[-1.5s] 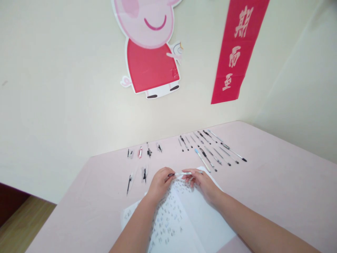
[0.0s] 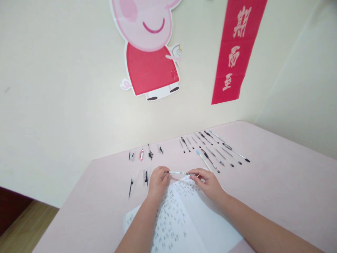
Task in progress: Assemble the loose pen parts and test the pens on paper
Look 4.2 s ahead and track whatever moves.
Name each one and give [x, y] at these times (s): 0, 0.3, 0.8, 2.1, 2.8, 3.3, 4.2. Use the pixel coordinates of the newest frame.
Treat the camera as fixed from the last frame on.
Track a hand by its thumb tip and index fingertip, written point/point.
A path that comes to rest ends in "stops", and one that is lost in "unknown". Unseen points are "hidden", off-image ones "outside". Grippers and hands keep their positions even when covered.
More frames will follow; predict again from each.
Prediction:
white patterned pen: [180, 173] [183, 168] [177, 148] stops
black pen refill: [161, 150] [161, 150] [161, 150] [161, 150] [161, 150] [163, 153] [167, 160]
left hand: [166, 175]/[170, 172] [167, 174]/[168, 165] [170, 177]/[170, 170] [169, 175]/[172, 172] [167, 175]/[169, 168] [166, 175]/[168, 168] [163, 175]/[166, 165]
right hand: [191, 176]/[187, 175] [189, 172]/[183, 169] [181, 157]/[179, 156] [176, 165]/[177, 168] [168, 161]/[167, 161] [156, 155]/[155, 149] [169, 169]/[166, 171]

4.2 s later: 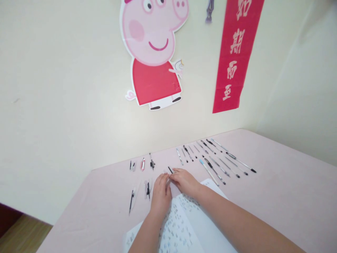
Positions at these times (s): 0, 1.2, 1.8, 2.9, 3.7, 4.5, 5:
right hand: [172, 180]/[169, 182] [175, 181]/[171, 182] [174, 177]/[172, 178] [174, 178]/[167, 172] [172, 179]/[167, 173] [180, 177]/[176, 177] [179, 179]/[176, 179]

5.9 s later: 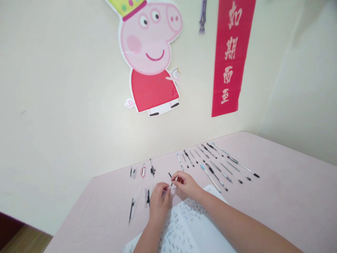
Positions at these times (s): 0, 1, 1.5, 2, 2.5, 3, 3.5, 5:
black pen refill: [171, 176] [171, 176] [171, 176] [171, 176] [171, 176] [171, 176] [170, 176] [176, 182]

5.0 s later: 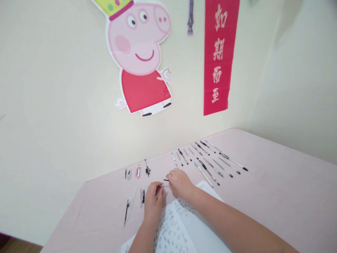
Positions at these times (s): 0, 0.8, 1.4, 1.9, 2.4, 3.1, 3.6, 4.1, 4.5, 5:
black pen refill: [167, 180] [176, 180] [165, 187] [166, 183] [162, 181] stops
right hand: [171, 183]/[169, 182] [179, 179]/[174, 181] [168, 186]/[162, 180] [181, 172]/[179, 175] [180, 186]/[178, 185] [173, 173]/[171, 173] [170, 170]/[171, 170] [169, 173]/[169, 174] [167, 175]/[167, 175] [171, 182]/[167, 175]

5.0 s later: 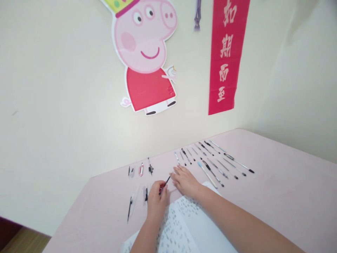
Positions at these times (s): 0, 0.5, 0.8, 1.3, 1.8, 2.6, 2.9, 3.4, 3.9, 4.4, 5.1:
clear pen barrel: [174, 173] [176, 172] [178, 172] [187, 166] [185, 168] [181, 173] [175, 179] [174, 182] stops
right hand: [174, 181]/[170, 174] [175, 179]/[174, 180] [177, 175]/[173, 173] [187, 163]/[186, 166] [184, 166]/[183, 168] [179, 172]/[179, 172] [176, 178]/[175, 177] [176, 181]/[174, 179] [175, 180]/[180, 187] [178, 178]/[177, 179] [180, 178]/[182, 184]

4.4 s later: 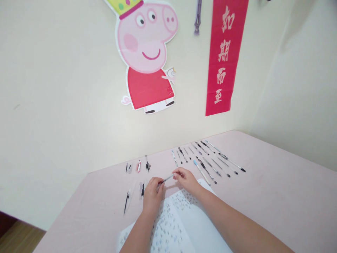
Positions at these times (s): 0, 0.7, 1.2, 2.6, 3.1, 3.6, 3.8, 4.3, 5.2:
left hand: [163, 184]/[164, 183] [163, 185]/[166, 183] [163, 185]/[166, 184] [164, 185]/[166, 184] [164, 185]/[166, 184] [163, 185]/[166, 186] [164, 184]/[166, 185] [166, 185]/[166, 185] [169, 186]/[171, 178]
right hand: [174, 174]/[173, 175] [175, 174]/[177, 179] [175, 175]/[176, 179] [174, 174]/[179, 182] [175, 175]/[179, 181] [174, 174]/[179, 181] [173, 172]/[178, 180] [172, 175]/[168, 175] [176, 169]/[174, 173]

